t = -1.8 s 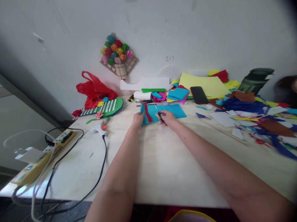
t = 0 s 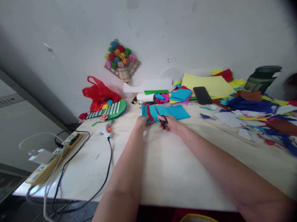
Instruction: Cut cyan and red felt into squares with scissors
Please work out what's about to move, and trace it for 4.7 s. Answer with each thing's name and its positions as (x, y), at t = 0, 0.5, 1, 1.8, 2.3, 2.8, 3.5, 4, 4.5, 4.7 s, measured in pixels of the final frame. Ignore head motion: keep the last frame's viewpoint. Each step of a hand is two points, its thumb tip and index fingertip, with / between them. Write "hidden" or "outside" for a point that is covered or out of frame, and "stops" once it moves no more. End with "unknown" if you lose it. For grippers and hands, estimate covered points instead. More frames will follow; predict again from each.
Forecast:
black-handled scissors: (161, 118) (170, 125) (163, 123) (161, 122) stops
right hand: (157, 115)/(158, 119) (167, 122)/(169, 132) (161, 118)/(162, 127) (159, 117)/(159, 125) stops

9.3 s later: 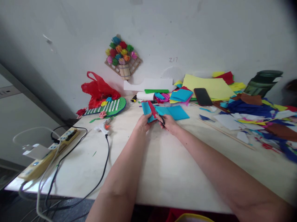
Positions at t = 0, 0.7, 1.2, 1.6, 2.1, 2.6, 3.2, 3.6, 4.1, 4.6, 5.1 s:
left hand: (152, 113)/(153, 111) (151, 111)/(152, 110) (146, 109)/(148, 108) (147, 110)/(147, 109) (146, 109)/(145, 108) (144, 110)/(144, 109) (146, 110)/(147, 107) stops

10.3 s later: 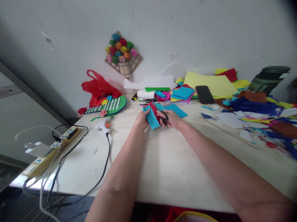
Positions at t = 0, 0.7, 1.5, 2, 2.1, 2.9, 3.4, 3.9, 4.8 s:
black-handled scissors: (161, 115) (160, 114) (161, 113) (160, 113) (160, 113) (161, 113) (161, 112) (161, 111) (190, 108)
red and cyan felt square stack: (152, 116) (152, 115) (152, 115) (152, 116) (152, 116) (152, 116) (152, 116) (152, 116) (146, 114)
left hand: (151, 109)/(152, 107) (150, 109)/(151, 107) (150, 109)/(151, 107) (150, 109)/(151, 107) (149, 109)/(151, 107) (150, 110)/(151, 107) (150, 110)/(151, 107) (149, 110)/(150, 107) (142, 107)/(144, 107)
right hand: (157, 111)/(157, 117) (155, 112)/(160, 117) (154, 113)/(159, 117) (154, 113)/(158, 117) (154, 114)/(158, 118) (155, 112)/(159, 116) (155, 112)/(159, 116) (159, 108)/(157, 114) (187, 110)/(193, 109)

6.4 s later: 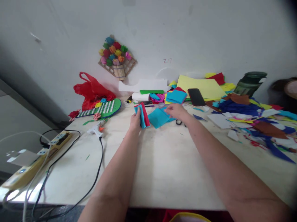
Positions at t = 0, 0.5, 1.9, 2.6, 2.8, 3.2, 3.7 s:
cyan felt strip: (161, 116) (168, 113) stops
red and cyan felt square stack: (143, 116) (147, 116) stops
left hand: (140, 107)/(142, 113) (141, 107)/(143, 115) (147, 112)/(147, 112) (144, 111)/(144, 111) stops
right hand: (165, 111)/(166, 112) (151, 118)/(153, 120) (159, 112)/(160, 115) (157, 119)/(154, 108) (157, 119)/(154, 110) stops

